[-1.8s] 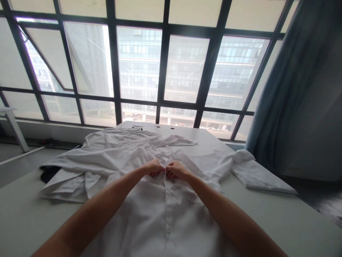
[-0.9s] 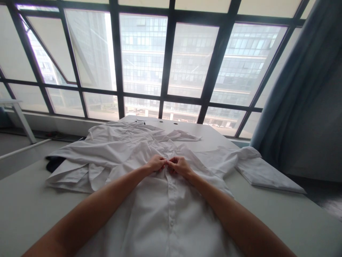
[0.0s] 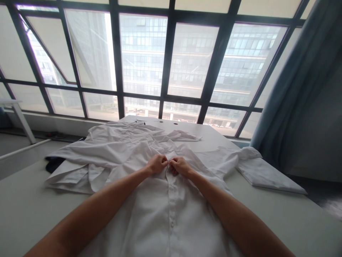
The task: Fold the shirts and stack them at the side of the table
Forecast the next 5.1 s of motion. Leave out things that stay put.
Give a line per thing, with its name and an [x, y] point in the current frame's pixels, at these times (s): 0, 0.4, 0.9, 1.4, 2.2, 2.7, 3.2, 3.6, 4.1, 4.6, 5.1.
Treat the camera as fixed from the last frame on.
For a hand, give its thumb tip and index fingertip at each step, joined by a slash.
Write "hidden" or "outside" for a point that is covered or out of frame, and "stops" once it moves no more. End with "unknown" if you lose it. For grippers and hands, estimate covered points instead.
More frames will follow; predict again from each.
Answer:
white button-up shirt: [171, 194] [172, 194] [170, 203] [171, 191] [169, 192] [169, 187] [169, 185] [170, 184] [170, 190] stops
left hand: [168, 162]/[167, 164] [166, 164]/[165, 161] [164, 162]/[162, 163] [163, 149]/[167, 147] [160, 144]/[161, 143] [160, 144]/[161, 147] unknown
right hand: [168, 162]/[169, 166] [171, 161]/[170, 162] [182, 156]/[188, 159] [174, 152]/[168, 147] [181, 149]/[184, 154] [181, 149]/[180, 144] [183, 145]/[183, 143] [187, 149]/[184, 144] [183, 146]/[182, 144] [180, 147]/[182, 148] [185, 147]/[184, 143]

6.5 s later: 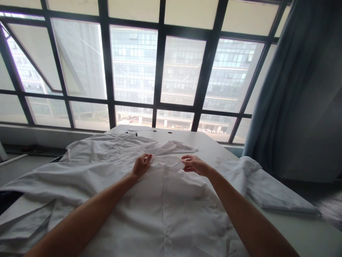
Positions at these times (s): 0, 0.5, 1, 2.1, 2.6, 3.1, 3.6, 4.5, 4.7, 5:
left hand: [152, 155]/[152, 159] [152, 154]/[152, 156] [153, 155]/[152, 156] [154, 163]/[156, 166] [155, 167]/[155, 167] [158, 156]/[160, 159] [160, 160]/[161, 158] [172, 170]/[168, 170] [161, 157]/[163, 156] [155, 162]/[153, 162]
right hand: [179, 161]/[181, 160] [183, 165]/[182, 157] [182, 169]/[175, 164] [164, 172]/[164, 175] [168, 171]/[165, 172] [162, 171]/[164, 174] [165, 174]/[165, 173] [183, 167]/[180, 165] [183, 169]/[180, 166] [184, 172]/[183, 167]

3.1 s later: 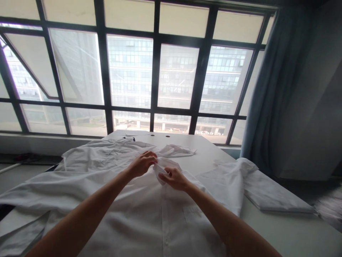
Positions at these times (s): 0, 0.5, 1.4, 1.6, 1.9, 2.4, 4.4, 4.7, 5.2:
white button-up shirt: [164, 228] [166, 228] [165, 231] [164, 230] [164, 228] [164, 227] [163, 224] [163, 219] [163, 221]
left hand: [155, 161]/[157, 164] [157, 165]/[158, 163] [170, 175]/[166, 175] [159, 162]/[160, 160] [153, 167]/[151, 167] [145, 172]/[146, 170] [117, 177]/[115, 178] [78, 177]/[66, 185] [73, 161]/[68, 160]
right hand: [160, 176]/[162, 179] [163, 179]/[163, 179] [180, 171]/[177, 169] [181, 173]/[178, 170] [182, 176]/[180, 171] [186, 172]/[184, 167] [189, 192]/[190, 182] stops

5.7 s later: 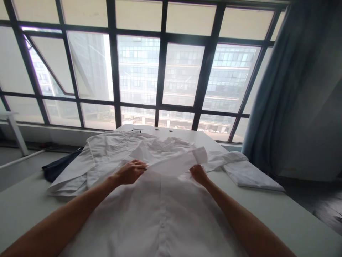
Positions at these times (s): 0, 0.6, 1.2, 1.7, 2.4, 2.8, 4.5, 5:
white button-up shirt: [162, 191] [162, 193] [162, 191] [163, 187] [164, 189] [166, 183] [161, 189] [161, 188]
left hand: [143, 172]/[148, 174] [133, 163]/[134, 164] [127, 165]/[132, 164] [139, 146]/[136, 148] [144, 146]/[142, 145] [149, 152]/[147, 149] [142, 169]/[142, 163] [142, 169]/[142, 163]
right hand: [185, 165]/[183, 164] [184, 198]/[181, 181] [190, 200]/[182, 185] [191, 206]/[190, 200] [196, 203]/[194, 196] [169, 219]/[160, 189] [220, 155]/[219, 157] [212, 152]/[214, 158]

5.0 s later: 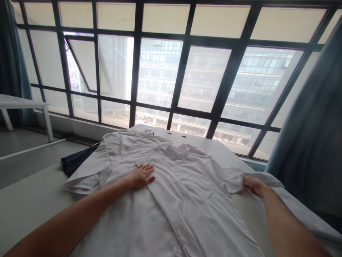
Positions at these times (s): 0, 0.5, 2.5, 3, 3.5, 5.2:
white button-up shirt: [172, 200] [175, 205] [175, 203] [174, 202] [173, 190] [180, 213]
left hand: [155, 177]/[155, 169] [150, 161]/[154, 165] unknown
right hand: [238, 170]/[240, 178] [215, 164]/[216, 148] [222, 185]/[213, 182] [201, 169]/[201, 164] [198, 162]/[198, 159] [241, 223]/[247, 226]

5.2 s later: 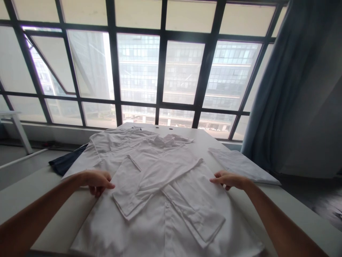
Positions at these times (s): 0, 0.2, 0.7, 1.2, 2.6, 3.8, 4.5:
white button-up shirt: [166, 187] [165, 188] [174, 189] [170, 186] [165, 189] [164, 176] [171, 174]
right hand: [208, 182]/[214, 185] [210, 182]/[209, 181] [205, 178]/[200, 177] [193, 176]/[189, 173] [161, 202]/[162, 177] [157, 213]/[150, 185] [157, 205]/[150, 186]

